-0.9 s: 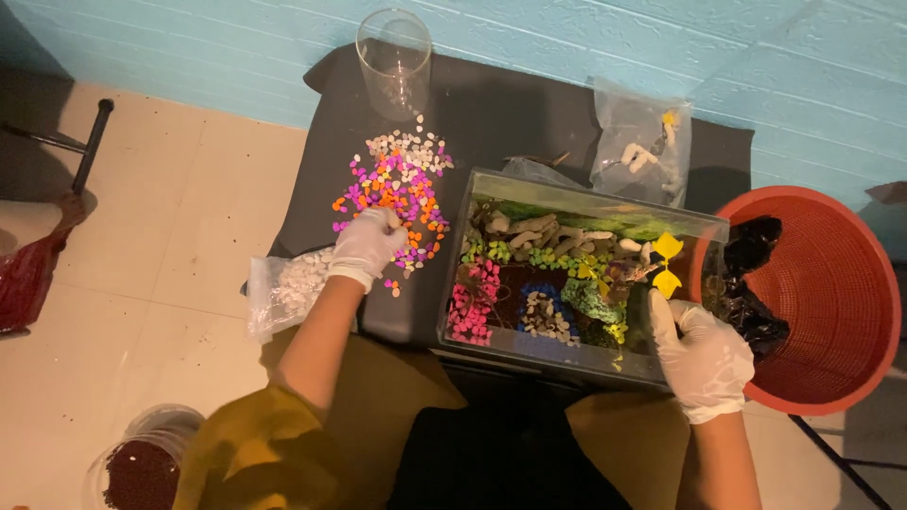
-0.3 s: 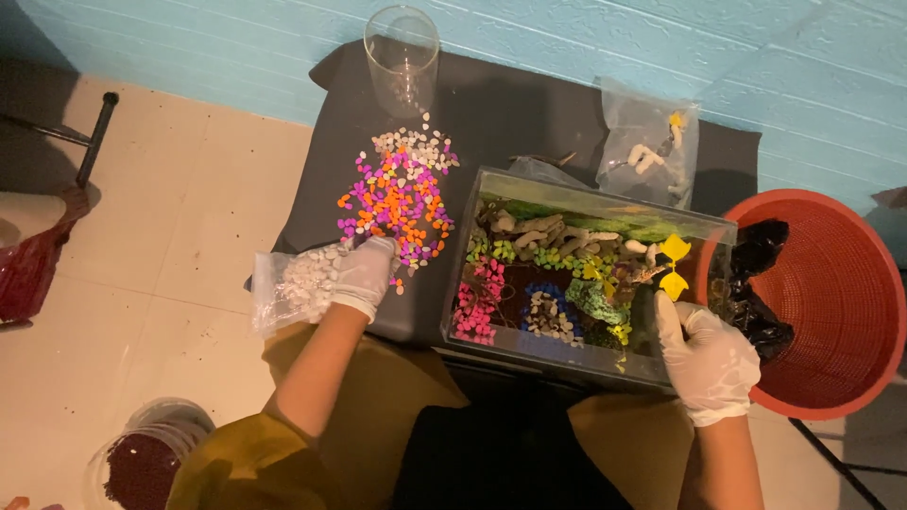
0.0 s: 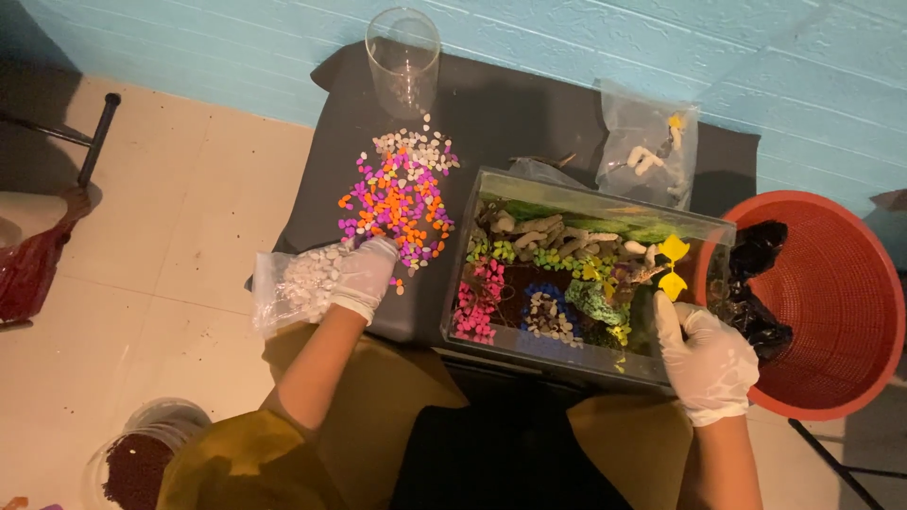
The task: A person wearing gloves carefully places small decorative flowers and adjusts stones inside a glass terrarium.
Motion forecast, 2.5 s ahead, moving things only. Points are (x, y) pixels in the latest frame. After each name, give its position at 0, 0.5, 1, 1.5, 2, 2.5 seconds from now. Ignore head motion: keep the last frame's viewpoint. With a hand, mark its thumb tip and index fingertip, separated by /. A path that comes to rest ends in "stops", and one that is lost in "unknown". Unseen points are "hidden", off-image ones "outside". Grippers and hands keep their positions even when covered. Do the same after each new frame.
left hand: (379, 271)/(388, 258) (358, 224)/(368, 235) (374, 258)/(370, 262) (392, 253)/(384, 259) (365, 213)/(388, 216) (391, 256)/(396, 260)

